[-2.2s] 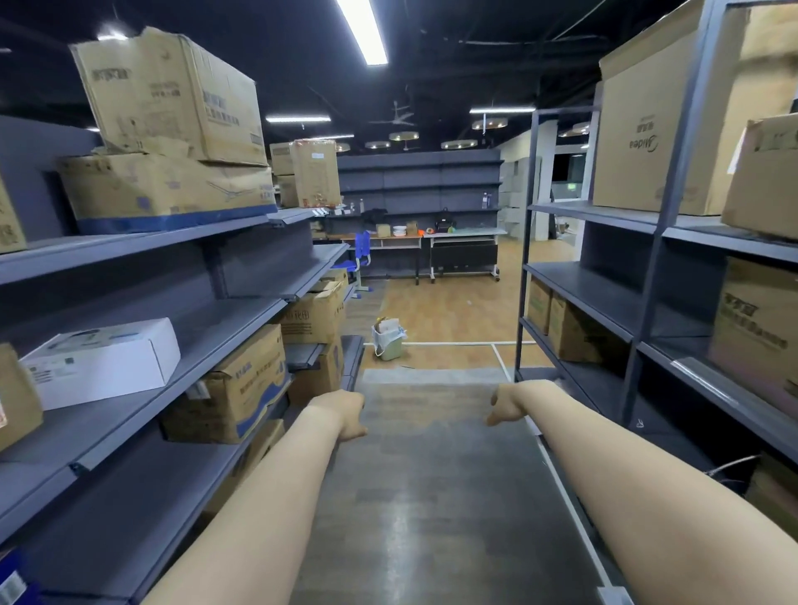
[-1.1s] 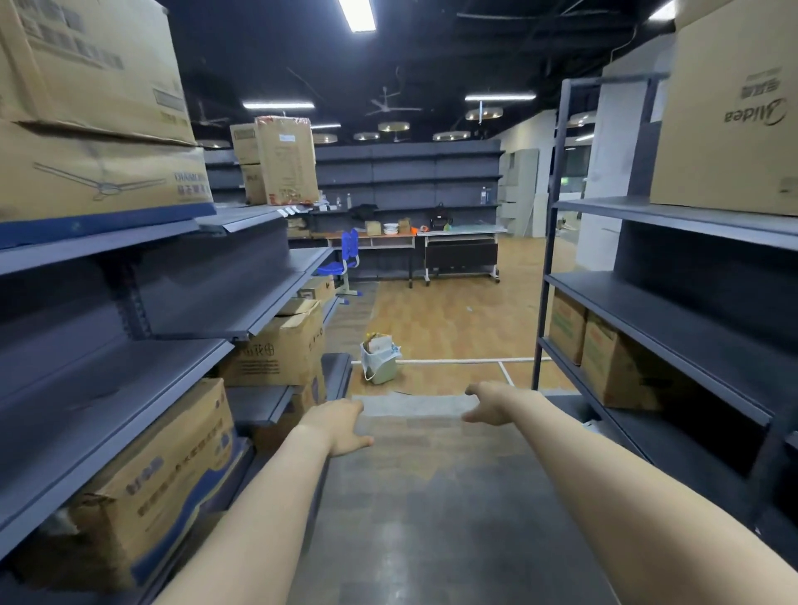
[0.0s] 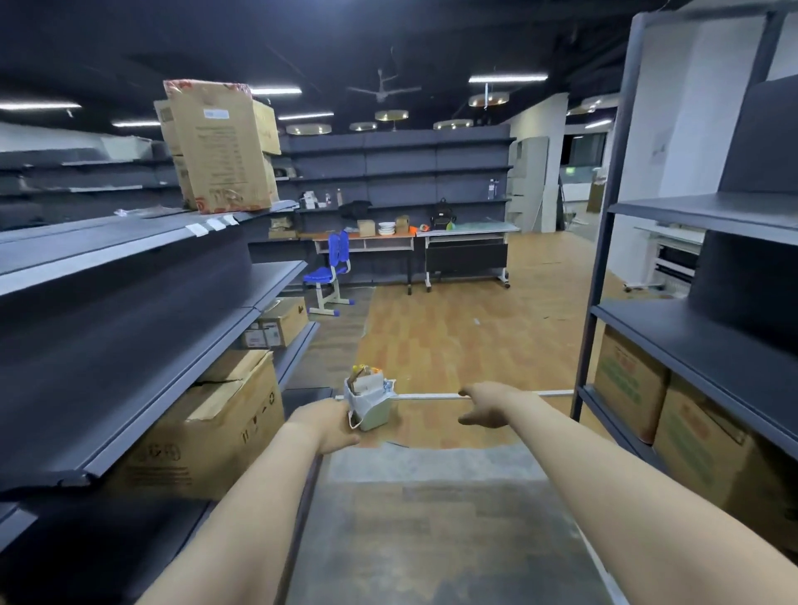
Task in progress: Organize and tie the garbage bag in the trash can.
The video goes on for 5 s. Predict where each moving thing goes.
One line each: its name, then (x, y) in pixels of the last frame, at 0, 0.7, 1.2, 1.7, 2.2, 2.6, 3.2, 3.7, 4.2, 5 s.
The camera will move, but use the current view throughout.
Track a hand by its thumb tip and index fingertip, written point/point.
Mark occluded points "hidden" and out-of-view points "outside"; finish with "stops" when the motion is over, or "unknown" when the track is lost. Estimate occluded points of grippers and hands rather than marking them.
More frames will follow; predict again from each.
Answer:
left hand: (362, 432)/(356, 408) (419, 340)/(405, 331) (417, 321)/(406, 316) (400, 289)/(390, 285) (386, 299)/(376, 300) (379, 307)/(368, 310) (372, 376)/(364, 375) (371, 401)/(365, 395) (369, 408)/(364, 402) (364, 402)/(358, 395)
right hand: (459, 417)/(463, 391) (473, 326)/(472, 312) (463, 313)/(463, 303) (432, 283)/(432, 277) (413, 289)/(410, 286) (396, 300)/(391, 299) (389, 364)/(385, 363) (391, 390)/(386, 384) (395, 396)/(389, 387) (384, 401)/(386, 395)

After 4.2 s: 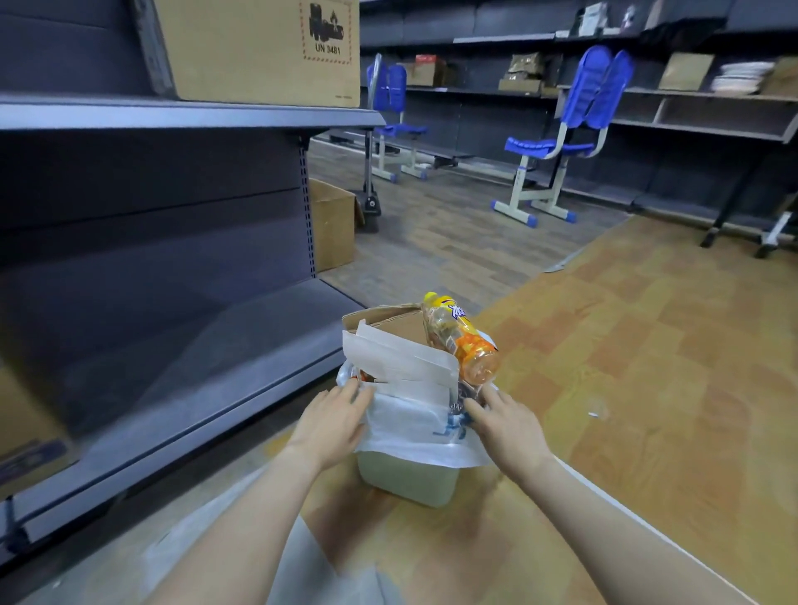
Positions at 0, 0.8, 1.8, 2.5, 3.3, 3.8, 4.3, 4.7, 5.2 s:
white plastic garbage bag: (418, 407) (420, 422) (422, 437) (420, 435) (414, 432) (420, 431) (420, 434) (419, 435) (420, 416)
pale green trash can: (409, 472) (411, 492) stops
plastic bottle with yellow-orange label: (461, 338) (461, 338) (461, 338) (462, 356) (406, 353) (417, 363) stops
left hand: (352, 445)/(358, 412) (349, 416)/(353, 375) (348, 409)/(354, 424) (339, 418)/(321, 406) (330, 417)/(311, 399) (320, 402)/(332, 394) (290, 437)/(309, 424) (271, 472)/(293, 447) (313, 391)/(323, 386)
right hand: (490, 464)/(478, 421) (417, 461)/(438, 448) (502, 440)/(518, 460) (441, 365)/(461, 376) (434, 379)/(431, 334) (505, 421)/(520, 390) (530, 474)/(502, 431) (509, 475)/(509, 464) (515, 398)/(519, 388)

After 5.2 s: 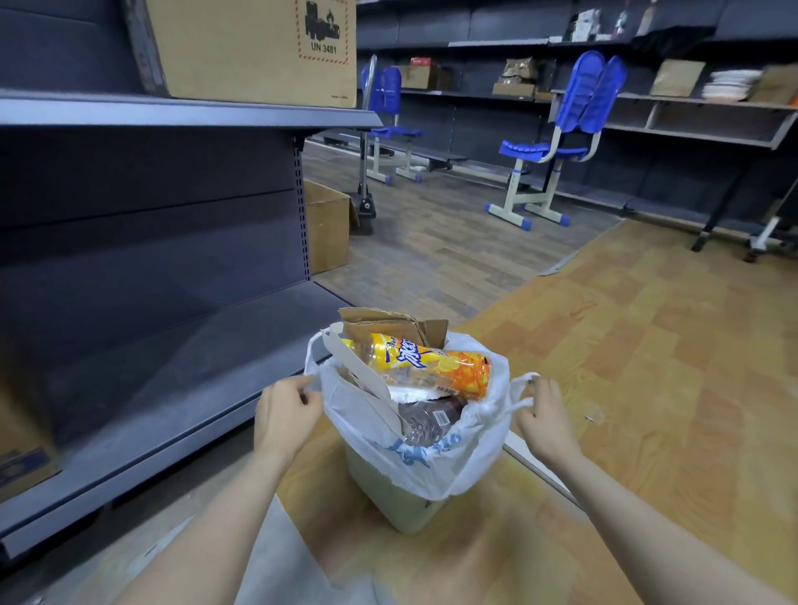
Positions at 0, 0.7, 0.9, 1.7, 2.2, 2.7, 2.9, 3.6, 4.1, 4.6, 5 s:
white plastic garbage bag: (418, 422) (413, 403) (413, 402) (419, 389) (430, 388) (425, 394) (416, 397) (406, 399) (422, 386) (432, 405) (440, 417)
pale green trash can: (401, 493) (401, 493) (401, 493) (401, 493) (401, 493) (401, 493) (425, 500) (412, 495) (419, 492) (423, 501) (427, 531)
left hand: (308, 396)/(318, 392) (290, 363)/(301, 340) (291, 366)/(300, 360) (368, 479)/(386, 468) (445, 442)/(425, 445) (410, 445)/(406, 453) (389, 454)/(379, 456) (320, 508)/(326, 477) (365, 465)/(337, 454) (391, 467)/(358, 464) (470, 484)/(427, 473)
right hand: (514, 403)/(518, 393) (500, 337)/(502, 283) (505, 361)/(504, 298) (532, 379)/(523, 378) (544, 356)/(536, 350) (574, 349)/(580, 273) (589, 331)/(587, 306) (483, 370)/(485, 377) (496, 299)/(488, 301) (453, 400)/(452, 385) (577, 381)/(574, 395)

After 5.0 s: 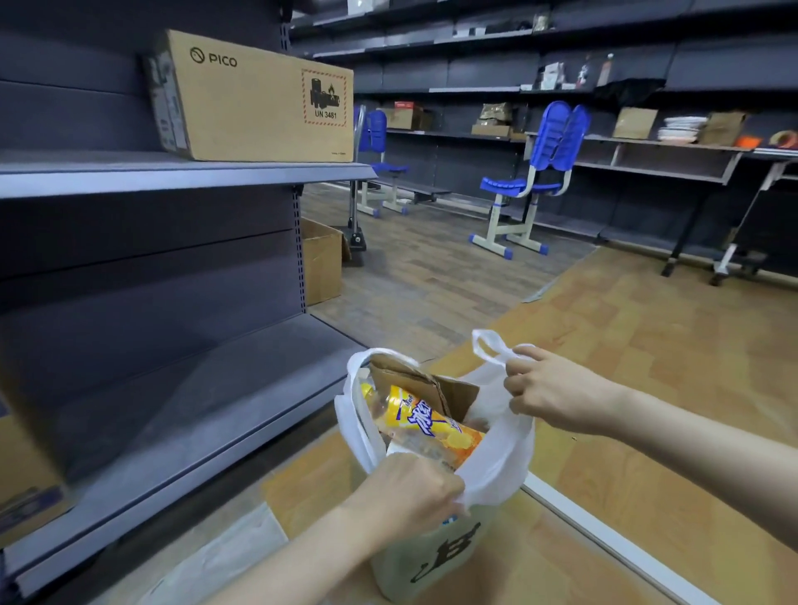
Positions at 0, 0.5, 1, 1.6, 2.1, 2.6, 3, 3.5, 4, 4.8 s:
white plastic garbage bag: (439, 439) (432, 441) (434, 441) (428, 451) (414, 424) (413, 454) (416, 454) (423, 450) (426, 444) (423, 462)
pale green trash can: (430, 549) (414, 553) stops
left hand: (468, 497)/(430, 490) (361, 373)/(350, 363) (342, 317)/(345, 327) (344, 276)/(335, 288) (382, 549)/(372, 478) (380, 447)/(377, 455) (333, 462)/(347, 469) (338, 360)/(313, 316) (366, 310)/(361, 319) (363, 331)/(385, 319)
right hand: (556, 403)/(553, 415) (554, 376)/(555, 400) (574, 371)/(563, 385) (542, 356)/(534, 365) (473, 540)/(438, 479) (459, 455)/(463, 468) (505, 474)/(497, 465) (480, 326)/(575, 270) (462, 272)/(460, 293) (366, 341)/(368, 299)

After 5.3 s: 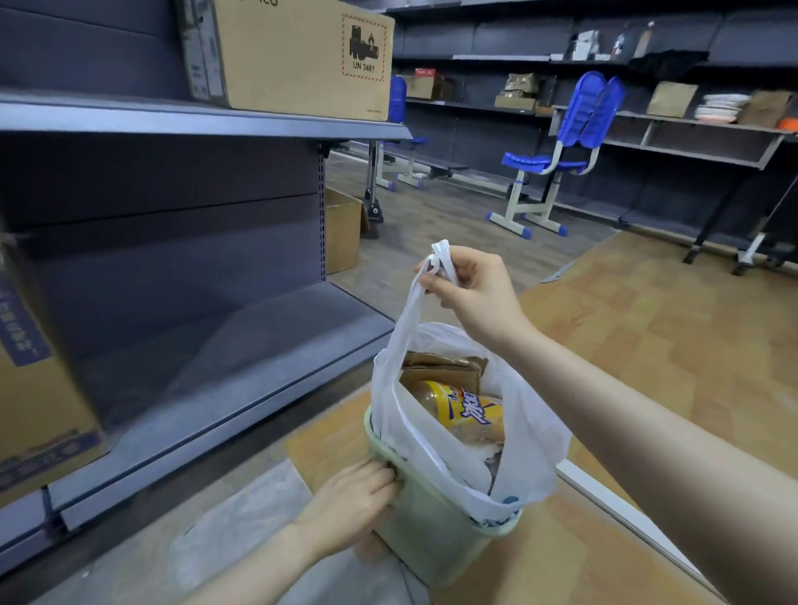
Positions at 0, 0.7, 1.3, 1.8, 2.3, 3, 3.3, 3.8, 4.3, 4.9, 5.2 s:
white plastic garbage bag: (465, 424) (465, 421) (482, 409) (478, 413) (476, 415) (469, 425) (464, 421) (465, 422) (466, 416) (460, 413) (446, 425)
pale green trash can: (436, 521) (434, 520) (448, 505) stops
left hand: (393, 509)/(400, 495) (401, 466)/(397, 456) (420, 453)/(401, 433) (451, 265)/(462, 288) (424, 287)/(440, 304) (430, 300)/(446, 327) (432, 313)/(447, 337) (417, 322)/(440, 307) (413, 304)/(428, 313) (370, 308)/(367, 333) (318, 348)/(308, 374)
right hand: (421, 277)/(418, 278) (430, 262)/(425, 263) (433, 259)/(431, 259) (458, 270)/(448, 261) (470, 276)/(461, 266) (415, 281)/(432, 327) (431, 283)/(436, 316) (451, 328)/(442, 331) (430, 309)/(432, 301) (457, 329)/(464, 335) (497, 384)/(514, 394)

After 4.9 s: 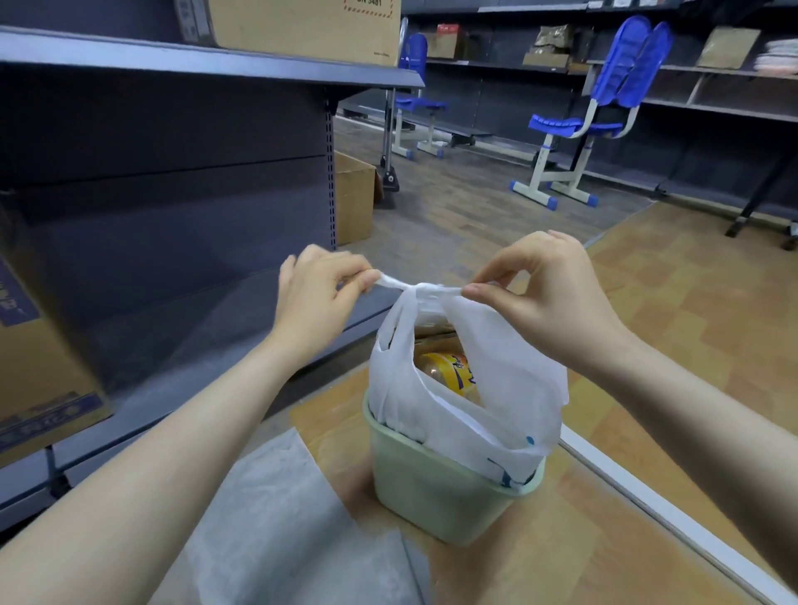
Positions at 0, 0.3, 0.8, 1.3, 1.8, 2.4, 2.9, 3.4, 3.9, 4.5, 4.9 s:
white plastic garbage bag: (464, 387) (448, 401) (453, 413) (461, 418) (454, 409) (437, 396) (440, 397) (453, 404) (452, 371) (417, 426) (407, 433)
pale green trash can: (443, 484) (443, 484) (443, 484) (443, 484) (443, 484) (446, 503) (444, 500) (444, 500) (415, 486) (406, 545) (411, 554)
left hand: (365, 269)/(361, 296) (311, 313)/(301, 341) (419, 397)/(412, 350) (475, 394)/(446, 366) (440, 393)/(425, 391) (418, 445)/(413, 464) (376, 340)/(381, 314) (381, 350)/(367, 356) (353, 296)/(330, 321) (302, 370)/(277, 385) (279, 334)/(286, 347)
right hand: (461, 291)/(469, 298) (507, 356)/(525, 366) (444, 379)/(498, 400) (479, 343)/(484, 365) (454, 386)/(477, 379) (453, 356)/(477, 381) (460, 370)/(482, 386) (444, 343)/(499, 355) (504, 295)/(545, 313) (436, 358)/(479, 381) (395, 366)/(435, 379)

